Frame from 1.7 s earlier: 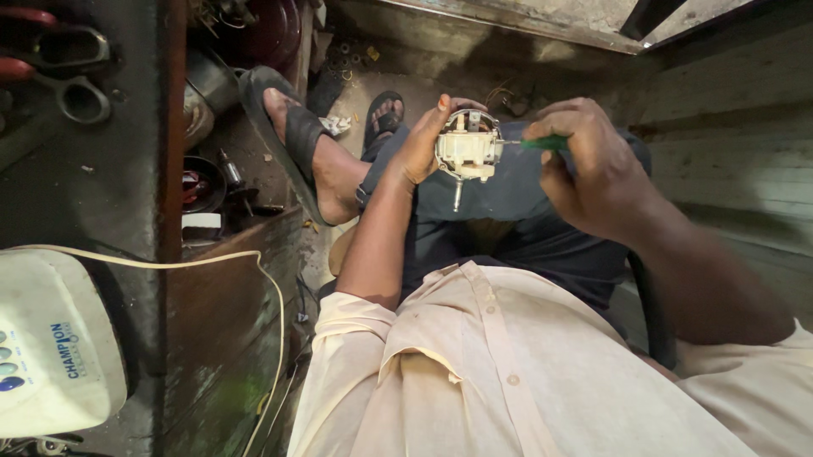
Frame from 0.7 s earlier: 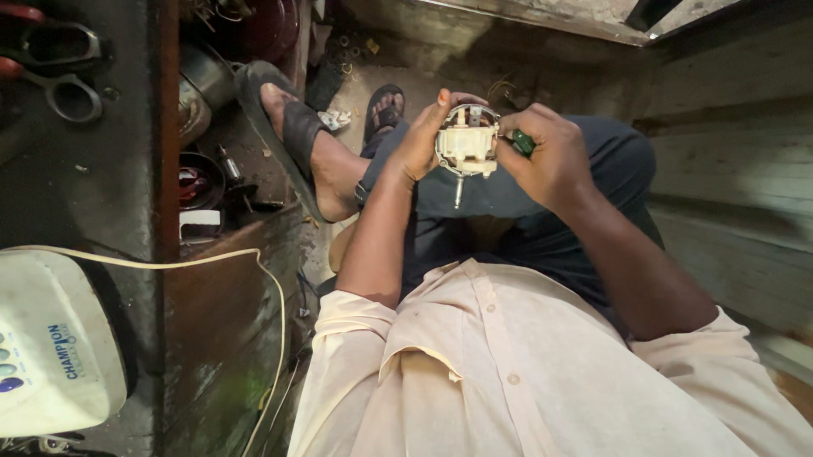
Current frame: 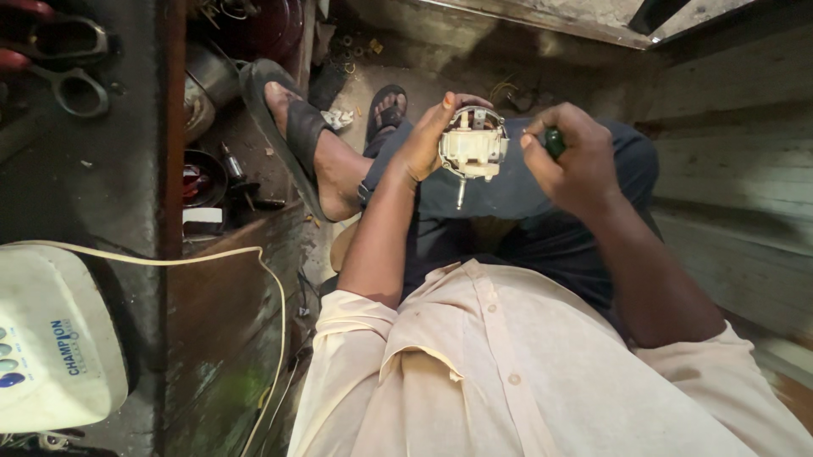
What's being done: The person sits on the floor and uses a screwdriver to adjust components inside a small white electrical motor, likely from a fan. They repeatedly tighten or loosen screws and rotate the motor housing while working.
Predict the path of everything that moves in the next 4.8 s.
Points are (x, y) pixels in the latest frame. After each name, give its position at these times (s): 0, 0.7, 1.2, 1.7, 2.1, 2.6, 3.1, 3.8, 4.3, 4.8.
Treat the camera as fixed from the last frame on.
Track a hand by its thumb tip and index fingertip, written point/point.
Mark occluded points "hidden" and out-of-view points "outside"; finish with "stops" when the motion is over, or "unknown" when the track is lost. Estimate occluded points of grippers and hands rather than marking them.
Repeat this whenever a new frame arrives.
green-handled screwdriver: (551, 141) (531, 168) (530, 173) (526, 169) (531, 167) (549, 191) (531, 178) (526, 173) (526, 177) (523, 169)
right hand: (526, 141)/(535, 135) (504, 181)/(506, 130) (504, 175)/(506, 136) (504, 170)/(505, 138) (507, 173)/(508, 134) (524, 182)/(519, 168) (505, 172)/(505, 158) (503, 167)/(503, 154) stops

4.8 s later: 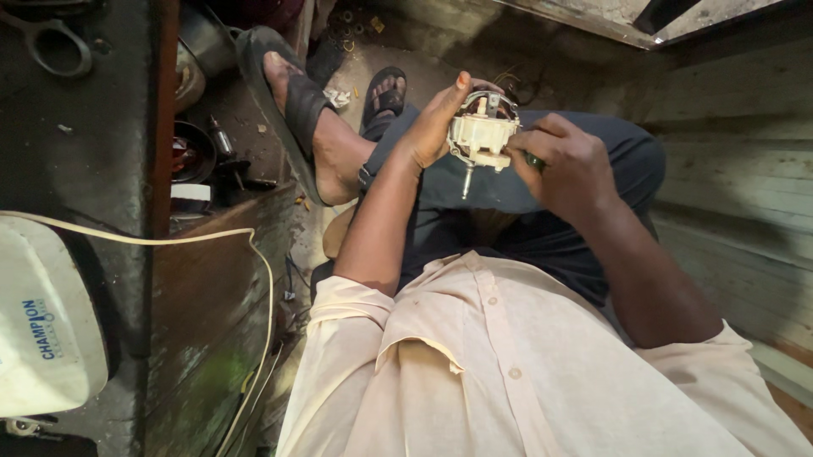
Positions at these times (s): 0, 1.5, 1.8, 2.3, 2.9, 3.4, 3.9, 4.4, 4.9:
small white electric motor: (483, 131) (486, 130) (486, 129) (480, 127) (462, 117) (461, 122) (461, 124) (463, 123) (471, 125)
green-handled screwdriver: (533, 161) (536, 161) (588, 142) (636, 142) (633, 136) (616, 147) (571, 155) (562, 156) (547, 152)
left hand: (462, 74)/(500, 93) (463, 74)/(502, 92) (463, 73)/(501, 92) (457, 68)/(494, 86) (434, 56)/(475, 78) (434, 61)/(474, 83) (435, 65)/(474, 84) (438, 66)/(474, 83) (445, 70)/(482, 89)
right hand: (512, 151)/(515, 141) (515, 152)/(516, 140) (560, 132)/(569, 128) (611, 145)/(646, 113) (613, 147)/(655, 93) (595, 162)/(636, 115) (555, 167)/(587, 126) (549, 167)/(578, 124) (538, 160)/(563, 122)

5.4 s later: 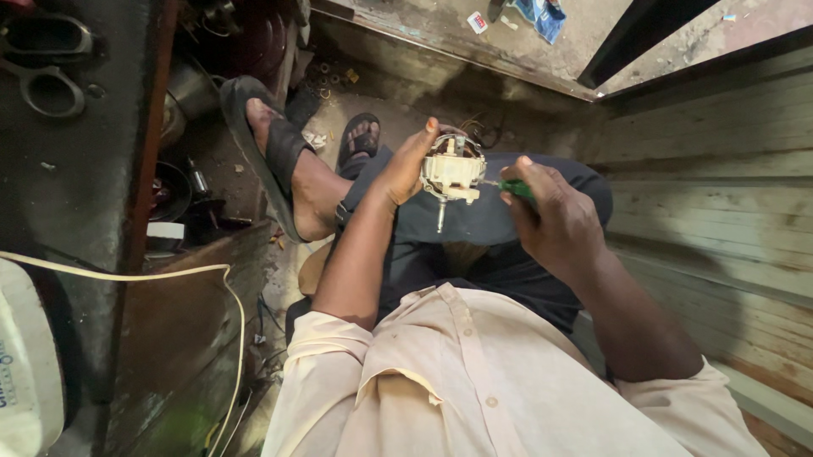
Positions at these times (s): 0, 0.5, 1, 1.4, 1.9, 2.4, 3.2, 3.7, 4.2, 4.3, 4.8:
green-handled screwdriver: (513, 187) (511, 189) (506, 188) (496, 185) (497, 185) (491, 181) (493, 182) (509, 181) (511, 192) (513, 193) (506, 186)
left hand: (430, 119)/(464, 137) (432, 120)/(465, 135) (432, 117)/(462, 132) (427, 116)/(457, 132) (423, 110)/(452, 125) (421, 110)/(452, 127) (424, 111)/(455, 128) (430, 116)/(461, 130) stops
right hand: (501, 195)/(522, 162) (501, 197)/(519, 165) (498, 197)/(513, 164) (495, 199)/(506, 169) (498, 199)/(500, 174) (499, 206)/(498, 183) (499, 209)/(501, 190) (501, 190)/(511, 147) (507, 204)/(508, 156) (508, 206)/(507, 159) (492, 196)/(504, 162)

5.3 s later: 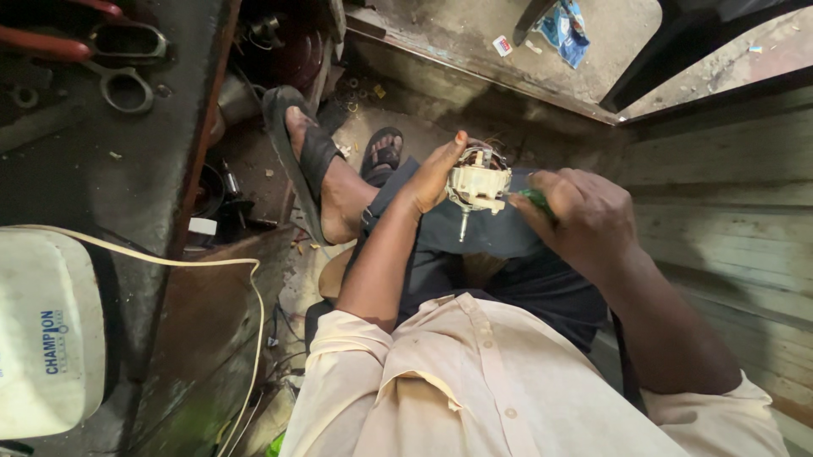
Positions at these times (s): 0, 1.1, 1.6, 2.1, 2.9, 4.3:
small white electric motor: (479, 179) (453, 165) (454, 170) (456, 172) (457, 172) (470, 162)
green-handled screwdriver: (528, 196) hidden hidden hidden (513, 184) (494, 197)
left hand: (460, 133)/(490, 149) (435, 120)/(461, 137) (435, 125)/(462, 139) (438, 125)/(465, 140) (437, 126)/(465, 140) (441, 124)/(469, 127)
right hand: (513, 200)/(534, 180) (501, 201)/(510, 172) (499, 197)/(514, 161) (492, 205)/(516, 161) (498, 198)/(516, 160) (490, 203)/(490, 162)

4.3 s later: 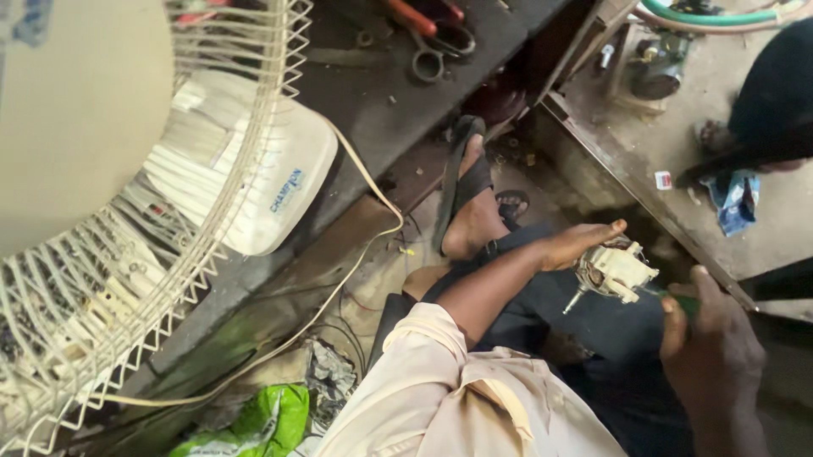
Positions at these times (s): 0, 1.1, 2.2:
small white electric motor: (615, 269) (554, 278) (529, 229)
green-handled screwdriver: (678, 301) (523, 113) (677, 276)
left hand: (618, 226)/(627, 244) (546, 215)/(563, 215) (524, 186)/(548, 204)
right hand: (665, 304)/(702, 273) (455, 156)/(431, 111) (664, 270)/(671, 254)

